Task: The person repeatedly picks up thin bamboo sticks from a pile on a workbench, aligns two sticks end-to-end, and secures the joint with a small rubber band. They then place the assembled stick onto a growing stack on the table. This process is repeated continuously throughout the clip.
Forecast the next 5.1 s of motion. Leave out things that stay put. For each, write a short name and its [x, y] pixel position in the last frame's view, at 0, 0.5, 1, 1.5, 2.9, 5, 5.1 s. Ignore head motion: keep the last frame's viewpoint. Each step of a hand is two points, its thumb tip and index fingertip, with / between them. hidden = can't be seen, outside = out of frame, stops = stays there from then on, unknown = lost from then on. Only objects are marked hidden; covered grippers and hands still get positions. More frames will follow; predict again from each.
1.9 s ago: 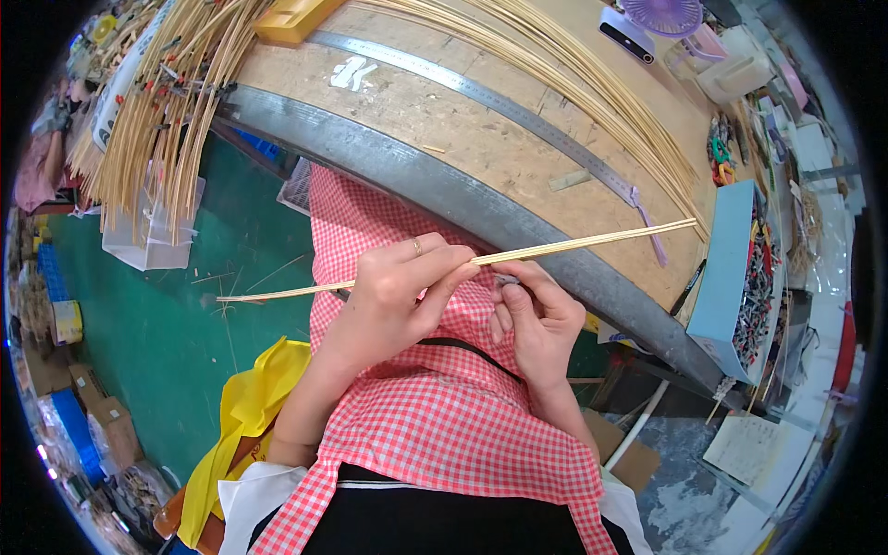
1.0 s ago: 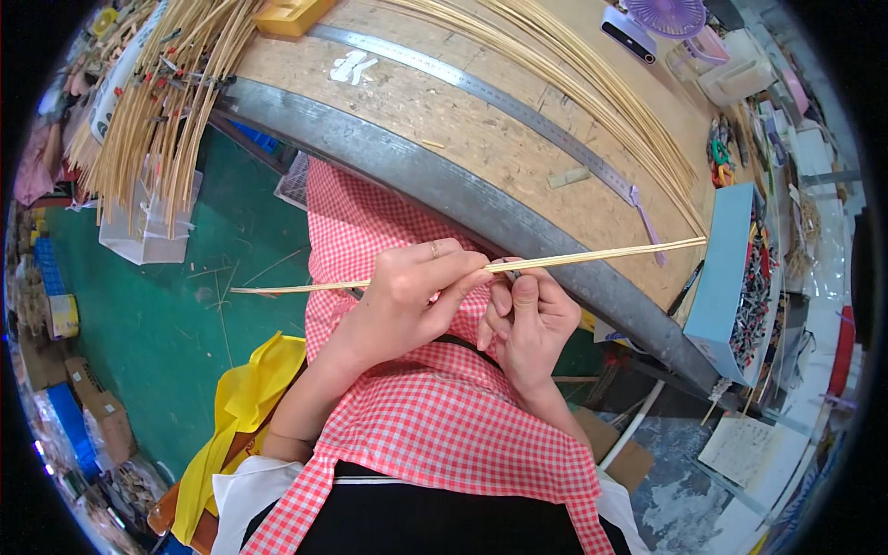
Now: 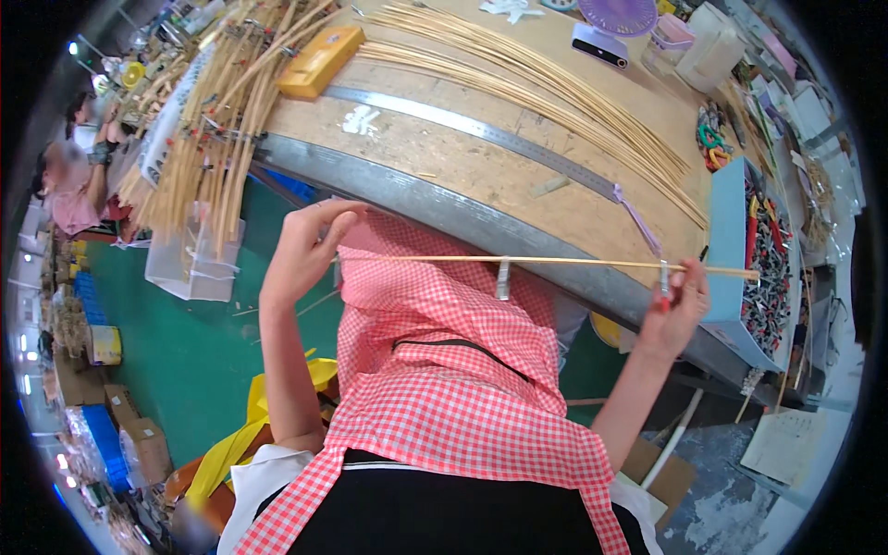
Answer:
bundle of thin bamboo sticks: [534, 259] [524, 249] [175, 103] hidden hidden hidden hidden
red-tipped metal clip: [665, 279] [710, 299] hidden hidden hidden hidden hidden
silver metal clip: [504, 279] [589, 281] hidden hidden hidden hidden hidden
red-tipped metal clip: [337, 273] [350, 256] hidden hidden hidden hidden hidden
left hand: [356, 218]/[359, 210] [352, 234]/[357, 225] [153, 146]/[161, 149] [158, 125]/[145, 116] [414, 238]/[419, 228] [311, 207]/[328, 198] [320, 209]/[337, 199]
right hand: [698, 269]/[683, 262] [737, 294]/[728, 277] [726, 279]/[716, 257] [716, 272]/[706, 260] [644, 137]/[647, 132] [521, 288]/[517, 286] [529, 290]/[518, 277]

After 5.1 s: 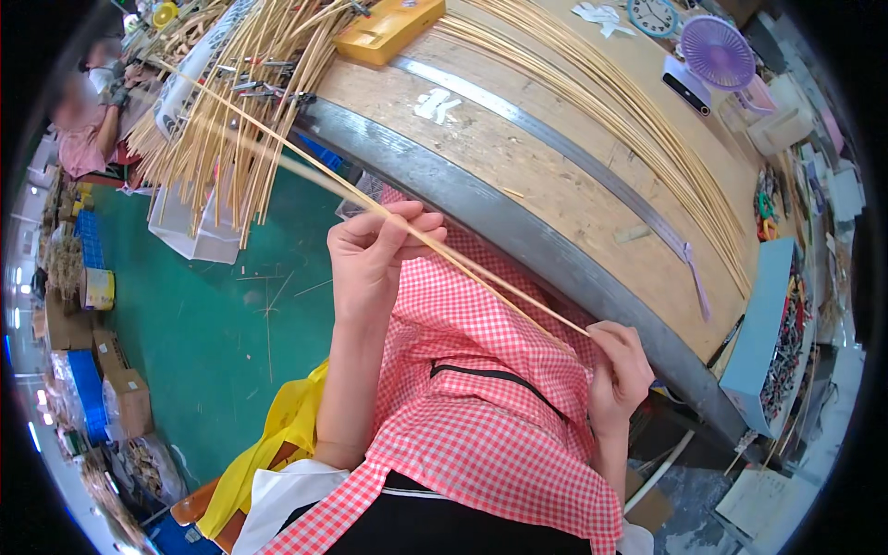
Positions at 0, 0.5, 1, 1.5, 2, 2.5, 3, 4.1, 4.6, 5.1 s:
bundle of thin bamboo sticks: [382, 211] [386, 205] [420, 264] [423, 251] [424, 236] [427, 205] [431, 212] [735, 250] [671, 242] [628, 202]
left hand: [395, 216]/[415, 206] [398, 218]/[419, 206] [373, 219]/[390, 219] [413, 238]/[424, 236] [439, 241]/[451, 239] [470, 246]/[488, 237] [470, 246]/[485, 240] [644, 270]/[660, 253] [591, 262]/[605, 248] [513, 270]/[523, 271]
right hand: [598, 344]/[595, 332] [585, 357]/[583, 335] [639, 317]/[641, 301] [691, 214]/[695, 214] [722, 279]/[721, 280] [581, 351]/[581, 342] [550, 356]/[556, 344] [695, 256]/[695, 244] [645, 245]/[649, 251] [774, 353]/[779, 348]

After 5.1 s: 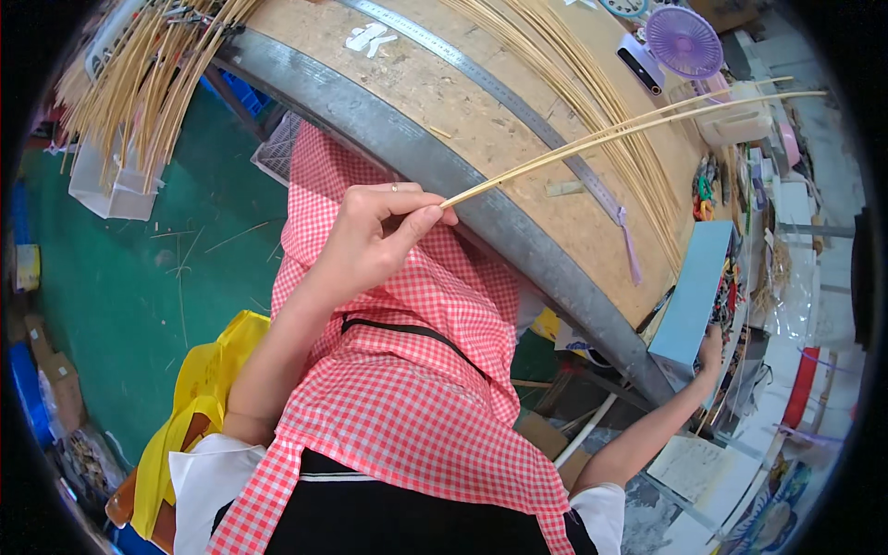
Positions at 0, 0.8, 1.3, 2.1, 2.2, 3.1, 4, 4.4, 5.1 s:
bundle of thin bamboo sticks: [569, 148] [565, 143] [573, 145] [589, 206] [590, 210] [607, 258] [531, 265] [537, 279] [567, 198]
red-tipped metal clip: hidden [623, 251] [553, 245] [496, 255] [493, 256] [488, 279] [324, 272] [335, 262] hidden
left hand: [435, 212]/[446, 214] [439, 214]/[447, 217] [440, 218]/[448, 218] [467, 248]/[475, 244] [467, 250]/[475, 246] [471, 273]/[476, 273] [457, 273]/[468, 258] [463, 287]/[475, 265] [423, 236]/[423, 241]
right hand: [703, 323]/[708, 318] [635, 269]/[635, 255] [557, 257]/[570, 251] [500, 266]/[493, 249] [496, 268]/[491, 250] [576, 254]/[572, 233] [521, 285]/[529, 253] [577, 282]/[570, 273] [718, 312]/[720, 302]

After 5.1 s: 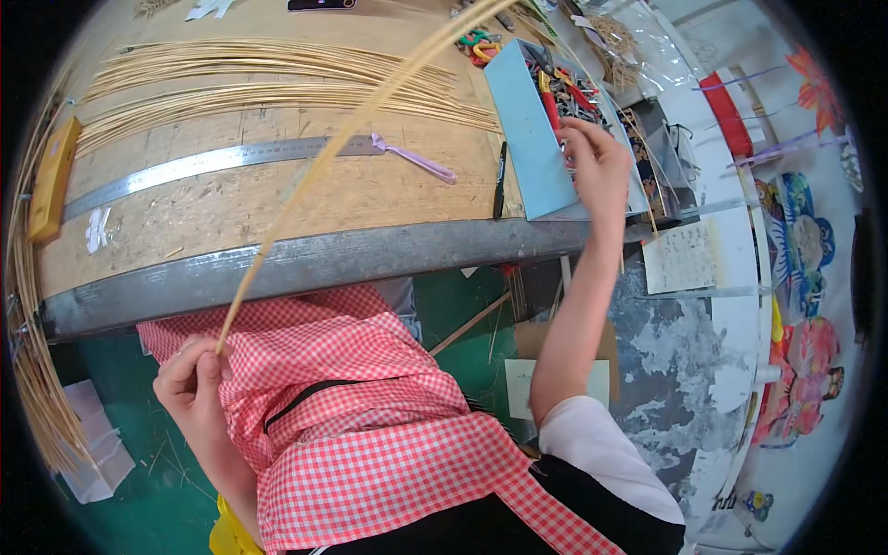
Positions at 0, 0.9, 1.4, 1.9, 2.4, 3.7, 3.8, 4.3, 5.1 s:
bundle of thin bamboo sticks: [298, 194] [263, 235] [252, 276] [260, 303] [266, 304] [291, 318] [290, 332] [279, 337] [290, 356]
silver metal clip: hidden hidden [323, 248] [283, 311] [285, 308] [281, 351] [262, 382] hidden hidden
left hand: [216, 350]/[223, 349] [202, 342]/[212, 338] [215, 336]/[222, 330] [245, 328]/[244, 317] [250, 326]/[247, 317] [219, 332]/[224, 312] [239, 349]/[229, 318] [268, 357]/[263, 342] [268, 373]/[274, 373]
right hand: [568, 133]/[564, 122] [393, 228]/[402, 219] [336, 246]/[325, 227] [300, 317]/[275, 300] [296, 319]/[271, 298] [309, 300]/[297, 296] [286, 336]/[272, 330] [320, 312]/[298, 287] [299, 362]/[280, 342]

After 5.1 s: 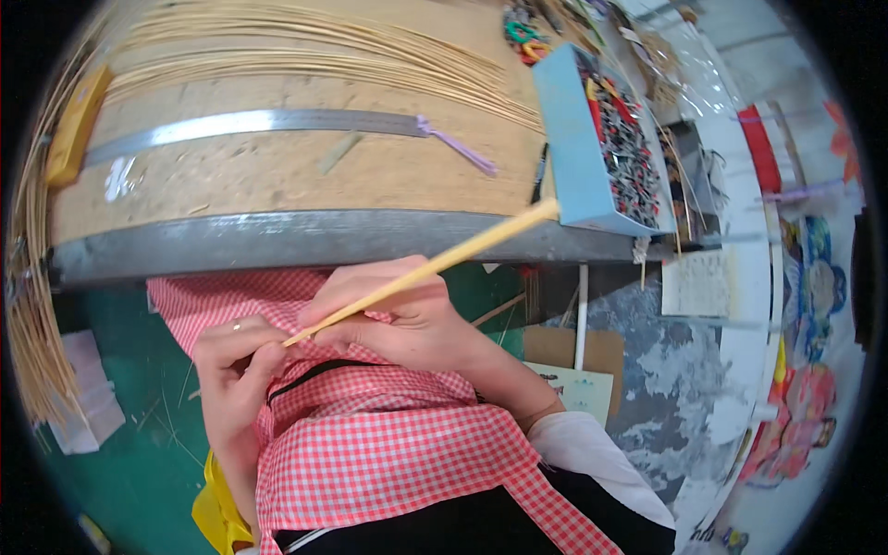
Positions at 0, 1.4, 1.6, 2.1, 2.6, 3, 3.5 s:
bundle of thin bamboo sticks: [312, 330] [244, 279] [241, 278] [258, 294] [281, 297] [287, 304] [331, 307]
red-tipped metal clip: hidden hidden hidden [160, 427] [164, 423] [164, 419] [197, 393]
silver metal clip: hidden hidden hidden hidden [211, 372] [279, 347] [350, 321]
red-tipped metal clip: hidden [437, 208] [393, 201] [387, 218] [326, 283] [327, 296] [512, 238]
left hand: [285, 345]/[291, 346] [220, 309]/[226, 307] [220, 307]/[224, 304] [256, 301]/[255, 296] [282, 302]/[278, 294] [289, 307]/[288, 300] [163, 305]/[173, 289]
right hand: [322, 337]/[306, 314] [451, 203]/[446, 192] [402, 204]/[400, 194] [393, 232]/[383, 213] [328, 291]/[316, 279] [329, 288]/[318, 268] [534, 192]/[520, 203]

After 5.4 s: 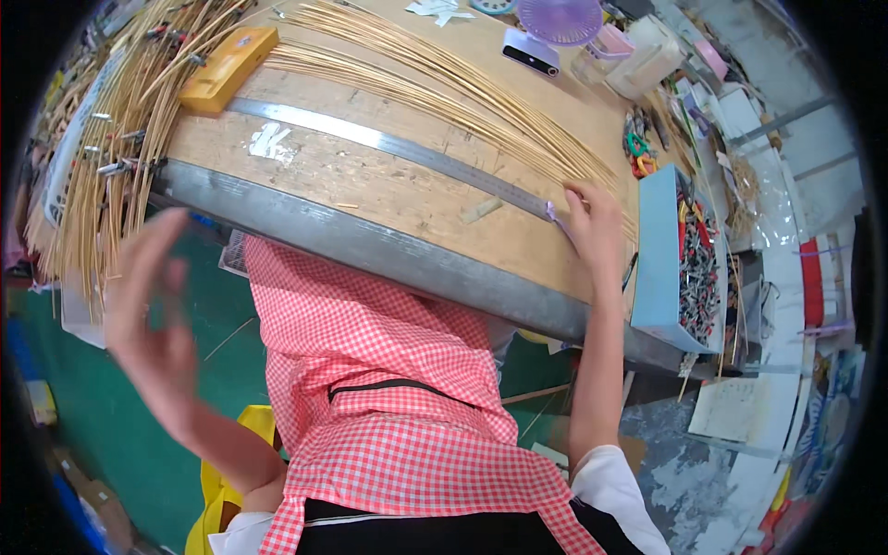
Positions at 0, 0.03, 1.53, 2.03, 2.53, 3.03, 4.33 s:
bundle of thin bamboo sticks: hidden hidden [650, 224] [282, 220] [270, 238] [263, 247] [300, 267]
left hand: [166, 259]/[171, 212] [209, 267]/[222, 220] [347, 293]/[352, 275] [285, 260]/[295, 226] [274, 250]/[288, 237] [267, 252]/[282, 241] [317, 275]/[325, 271]
right hand: [580, 198]/[578, 191] [572, 188]/[571, 180] [671, 290]/[667, 293] [462, 337]/[460, 338] [460, 335]/[458, 333] [463, 340]/[457, 326] [537, 165]/[542, 165]

